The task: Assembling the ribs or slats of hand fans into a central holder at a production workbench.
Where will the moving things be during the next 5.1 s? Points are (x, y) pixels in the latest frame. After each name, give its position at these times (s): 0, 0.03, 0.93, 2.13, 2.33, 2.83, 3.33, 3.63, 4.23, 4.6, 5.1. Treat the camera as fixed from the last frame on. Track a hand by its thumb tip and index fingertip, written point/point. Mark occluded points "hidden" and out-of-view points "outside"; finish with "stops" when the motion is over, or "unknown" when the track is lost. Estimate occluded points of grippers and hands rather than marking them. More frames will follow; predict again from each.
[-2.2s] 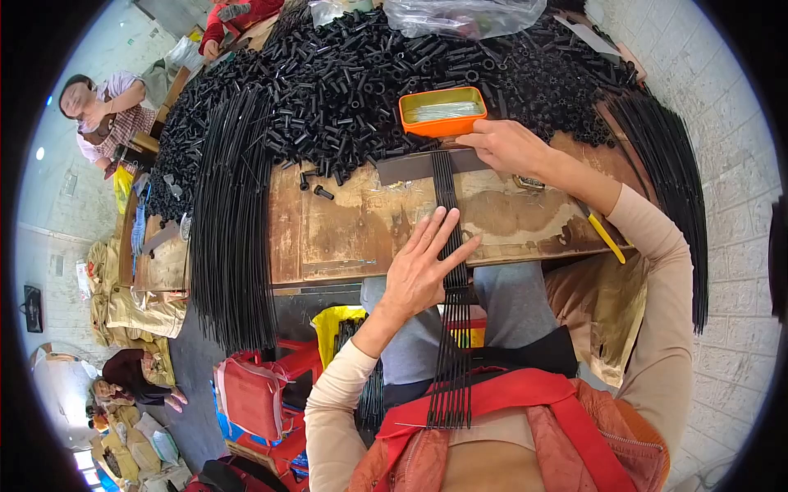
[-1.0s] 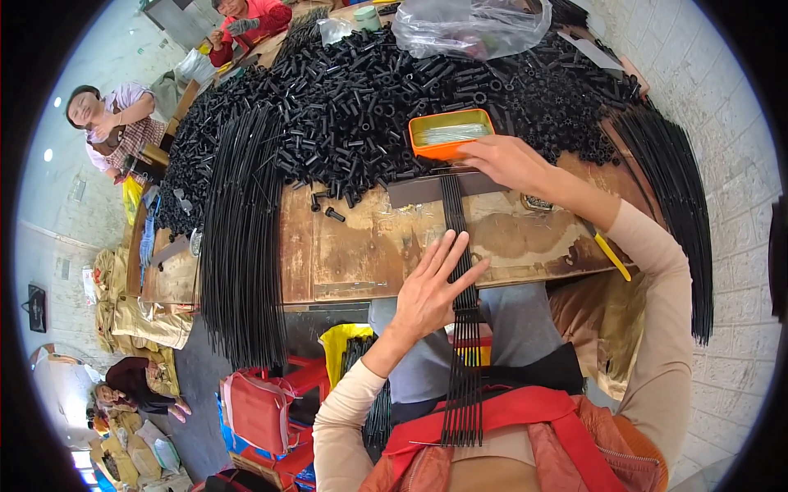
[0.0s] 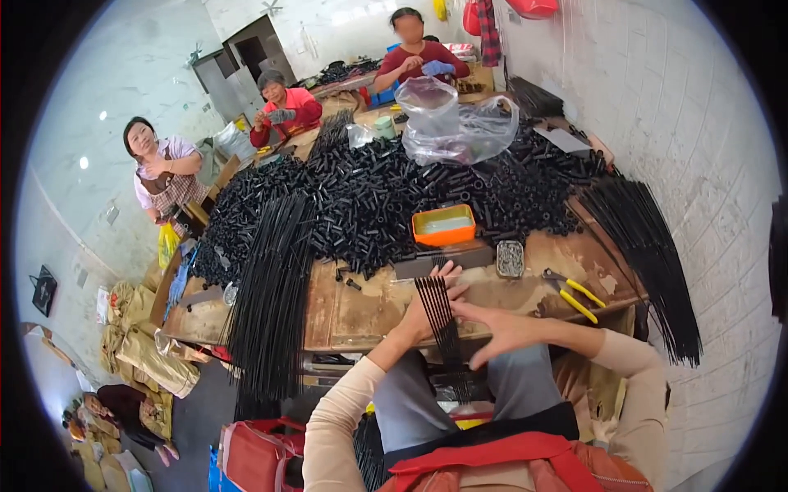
bundle of thin black ribs threaded on wires: (441, 320) (440, 324) (473, 294) (477, 354) (479, 353) (477, 355) (475, 356) (469, 359) (478, 418) (470, 421) hidden
left hand: (459, 307)/(465, 286) (458, 306)/(464, 286) (494, 353)/(491, 374) (477, 431)/(488, 417) (450, 405)/(463, 378) (402, 343)/(409, 318) (473, 277)/(474, 258) (463, 276)/(468, 259) (380, 393)/(380, 373) (405, 381)/(420, 371) (401, 380)/(417, 373)
right hand: (470, 350)/(450, 317) (460, 354)/(444, 323) (480, 238)/(473, 173) (474, 370)/(469, 384) (474, 369)/(469, 383) (459, 344)/(453, 344) (483, 337)/(458, 342) (497, 326)/(455, 340) (462, 388)/(452, 386) (455, 395)/(446, 392) unknown

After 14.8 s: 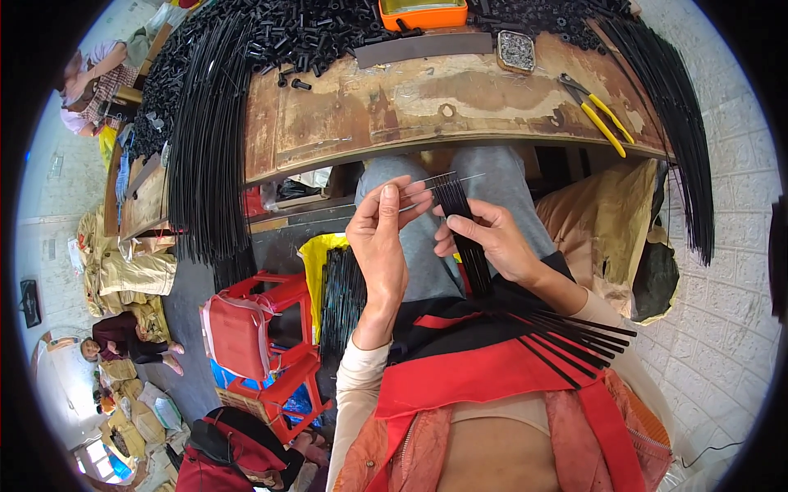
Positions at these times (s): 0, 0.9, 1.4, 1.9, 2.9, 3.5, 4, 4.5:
bundle of thin black ribs threaded on wires: hidden (480, 243) (480, 219) (489, 228) (491, 274) (480, 277) stops
short black plastic holder cap: hidden hidden hidden (302, 82) (387, 171) (391, 162) (402, 189) (409, 189)
long black plastic runner sleeve: hidden hidden hidden (317, 83) (365, 199) (375, 195) (366, 205) (379, 200)
left hand: (387, 188)/(407, 180) (363, 113)/(365, 107) outside (315, 95)/(306, 84) (396, 168)/(390, 173) (389, 160)/(389, 168) (394, 192)/(405, 185) (404, 192)/(411, 193)

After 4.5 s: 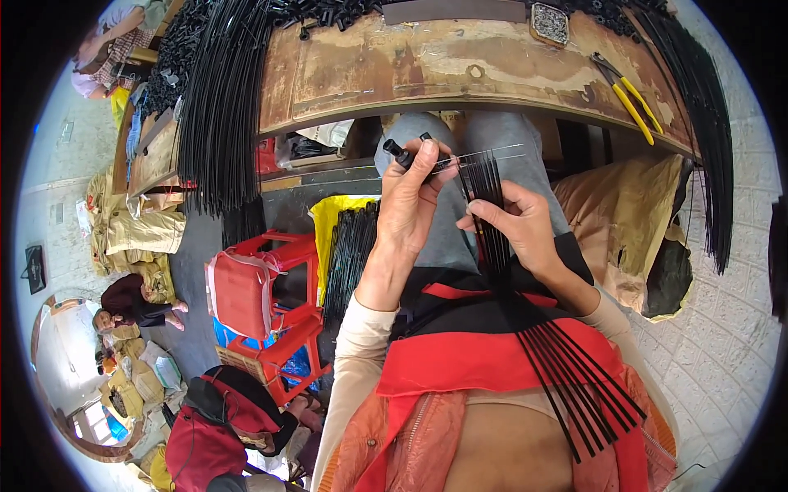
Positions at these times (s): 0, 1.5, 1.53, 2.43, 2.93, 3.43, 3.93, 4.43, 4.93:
short black plastic holder cap: (431, 145) (445, 147) (445, 147) (446, 147) (436, 149) (438, 147) (444, 148) (453, 148) (453, 147)
long black plastic runner sleeve: (399, 154) (404, 161) (404, 161) (399, 182) (392, 175) (394, 173) (405, 171) (398, 162) (435, 115)
left hand: (425, 147)/(432, 149) (437, 153)/(447, 147) (437, 154)/(447, 147) (440, 170)/(441, 152) (437, 169)/(435, 147) (434, 167)/(437, 147) (436, 170)/(450, 158) (425, 137)/(444, 114) (455, 133)/(455, 115)
right hand: (476, 203)/(471, 201) (478, 203)/(472, 199) (478, 203)/(472, 200) (469, 203)/(462, 191) (467, 197)/(458, 189) (465, 191)/(455, 186) (473, 193)/(459, 184) (475, 193)/(459, 180) (478, 194)/(464, 187)

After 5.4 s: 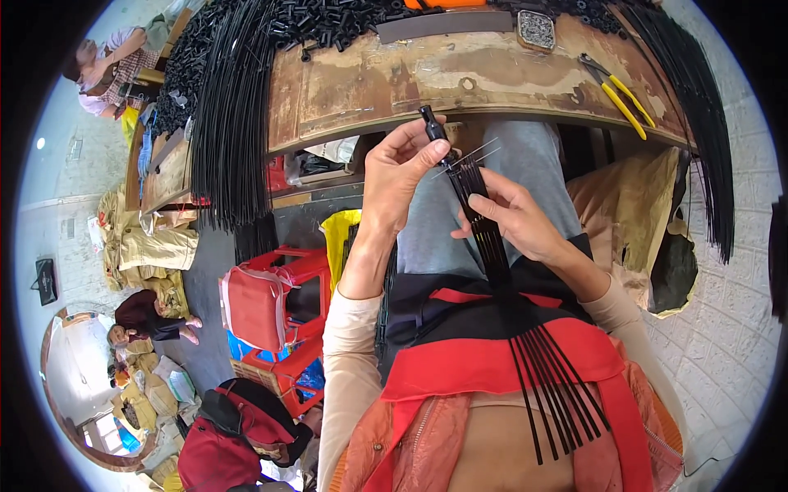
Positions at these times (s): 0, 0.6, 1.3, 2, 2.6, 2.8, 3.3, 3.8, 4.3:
bundle of thin black ribs threaded on wires: (492, 252) (493, 254) (493, 246) (447, 210) (439, 201) (435, 199) (432, 197) (422, 202) (417, 192)
long black plastic runner sleeve: (433, 127) (432, 134) (431, 139) (399, 136) (386, 125) (387, 123) (390, 110) (397, 116) (392, 122)
left hand: (442, 145)/(434, 121) (441, 153)/(438, 128) (444, 177)/(409, 122) (419, 184)/(411, 150) (402, 158)/(404, 132) (400, 151)/(402, 127) (388, 140)/(407, 127) (438, 169)/(422, 148) (441, 166)/(428, 152)
right hand: (472, 198)/(455, 188) (473, 199)/(456, 188) (472, 199)/(452, 188) (454, 191)/(447, 172) (440, 181)/(431, 176) (439, 177)/(432, 175) (439, 172)/(433, 169) (441, 180)/(444, 166) (439, 189)/(446, 181)

